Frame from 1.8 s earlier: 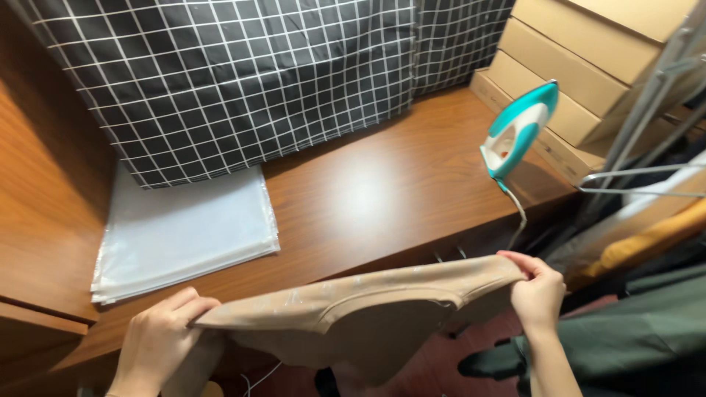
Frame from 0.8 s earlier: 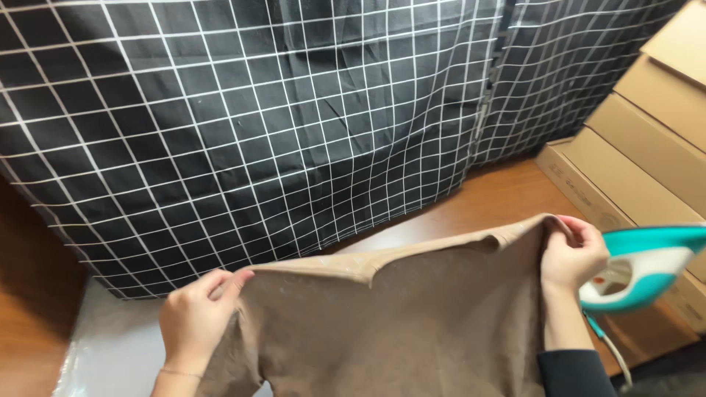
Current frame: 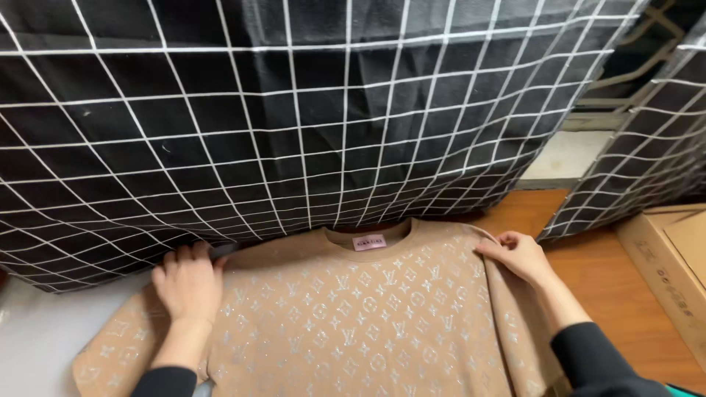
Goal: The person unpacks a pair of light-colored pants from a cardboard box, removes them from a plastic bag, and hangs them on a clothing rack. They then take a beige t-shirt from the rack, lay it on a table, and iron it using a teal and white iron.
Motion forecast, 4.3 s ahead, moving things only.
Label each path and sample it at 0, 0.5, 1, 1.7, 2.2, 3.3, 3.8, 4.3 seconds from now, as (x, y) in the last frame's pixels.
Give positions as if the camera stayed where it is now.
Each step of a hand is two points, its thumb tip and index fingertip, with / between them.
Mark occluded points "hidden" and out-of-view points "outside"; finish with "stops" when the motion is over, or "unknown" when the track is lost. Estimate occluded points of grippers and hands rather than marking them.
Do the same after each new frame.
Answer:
beige patterned t-shirt: (359, 347) (370, 347) (376, 352) (374, 348) (370, 358) (370, 373) (374, 385) (374, 385)
left hand: (224, 264)/(203, 257) (330, 344)/(309, 312) (331, 344)/(310, 312) (102, 312)/(64, 329) (62, 347)/(50, 322) outside outside outside
right hand: (474, 250)/(490, 248) (563, 266)/(560, 263) (507, 287)/(522, 270) (488, 363)/(497, 341) outside outside outside outside

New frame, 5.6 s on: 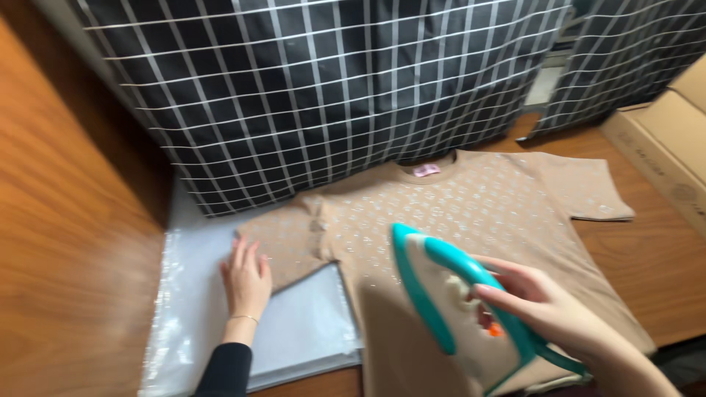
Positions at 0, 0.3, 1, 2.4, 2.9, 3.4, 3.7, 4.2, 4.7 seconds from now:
teal and white iron: (463, 303) (281, 274) (288, 255) (352, 244) (407, 209) (528, 188) (551, 190) (551, 195) (511, 193)
left hand: (261, 262)/(257, 246) (259, 277)/(253, 255) (251, 280)/(243, 255) (327, 233)/(329, 232) (326, 250)/(318, 225) (325, 249)/(319, 225) (327, 248)/(317, 224) (561, 177)/(553, 186) (531, 180)/(522, 188)
right hand: (472, 294)/(452, 277) (278, 257)/(272, 251) (303, 228)/(305, 221) (346, 246)/(346, 218) (408, 209)/(400, 187) (533, 183)/(530, 184) (567, 183)/(558, 182) (569, 221)/(563, 207) (568, 217)/(568, 205)

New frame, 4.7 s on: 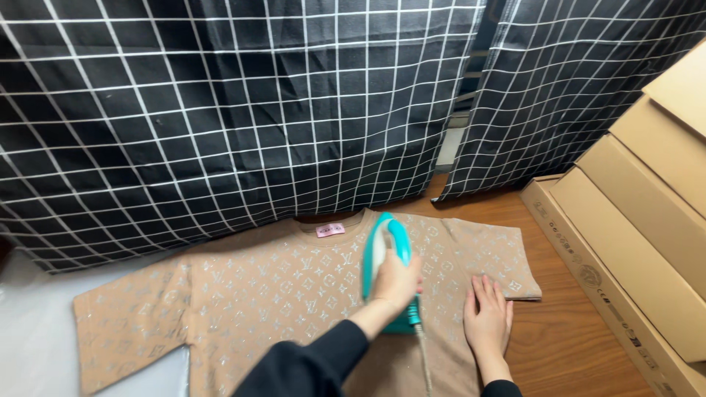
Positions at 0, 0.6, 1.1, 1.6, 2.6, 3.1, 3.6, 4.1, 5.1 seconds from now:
teal and white iron: (390, 270) (214, 317) (215, 319) (244, 376) (486, 265) (548, 277) (502, 275) (482, 268) outside
left hand: (413, 256)/(407, 264) (207, 298)/(208, 315) (177, 329)/(186, 323) outside/(210, 375) (342, 279)/(334, 254) (336, 277)/(331, 254) (517, 273)/(497, 261) (511, 272)/(490, 262) (206, 371)/(208, 346)
right hand: (466, 295)/(470, 279) (463, 296)/(466, 280) (261, 313)/(265, 290) (243, 394)/(259, 354) (497, 266)/(496, 279) (554, 275)/(556, 267) (541, 271)/(527, 266) (526, 283)/(517, 283) outside

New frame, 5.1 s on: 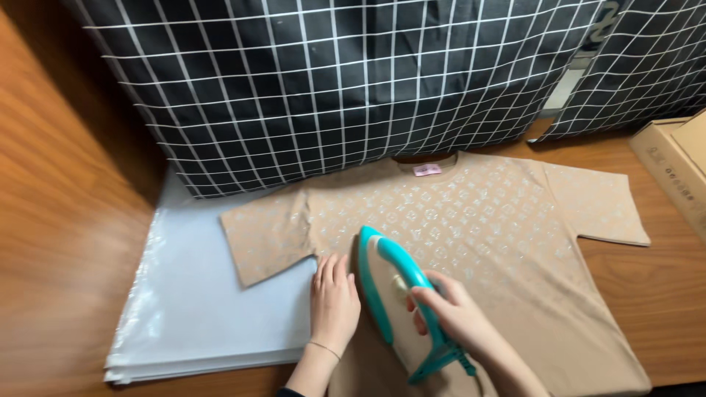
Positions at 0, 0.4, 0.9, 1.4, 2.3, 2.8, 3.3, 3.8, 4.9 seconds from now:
teal and white iron: (405, 303) (356, 314) (496, 294) (604, 297) (553, 294) (394, 310) (384, 313) (371, 314) (463, 382)
left hand: (349, 279)/(347, 260) (324, 305)/(321, 272) (324, 308)/(324, 275) (329, 304)/(330, 272) (596, 296)/(581, 294) (393, 312)/(397, 308) (378, 314)/(383, 312) (331, 318)/(335, 301) (337, 337)/(340, 308)
right hand: (410, 294)/(408, 305) (354, 304)/(353, 300) (505, 275)/(507, 293) (628, 276)/(620, 291) (615, 305)/(604, 297) (613, 304)/(600, 302) (615, 302)/(602, 298) (422, 301)/(417, 282) (480, 367)/(473, 348)

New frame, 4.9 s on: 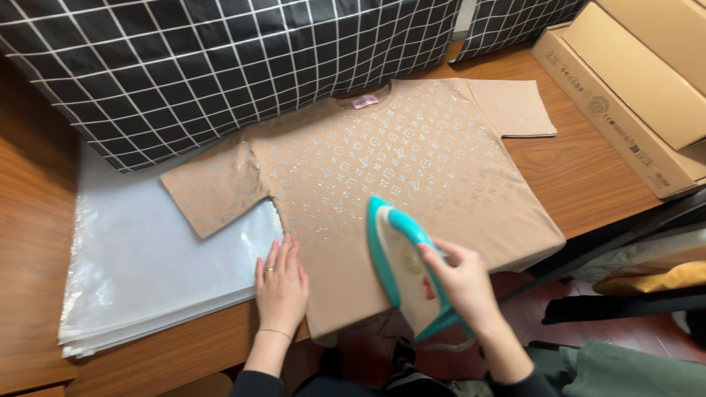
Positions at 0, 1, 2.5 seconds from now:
teal and white iron: (408, 268) (549, 227) (460, 239)
left hand: (296, 273)/(295, 246) (616, 226)/(583, 218) (496, 261)/(479, 242)
right hand: (419, 250)/(414, 240) (592, 197)/(553, 207) (514, 214)/(486, 222)

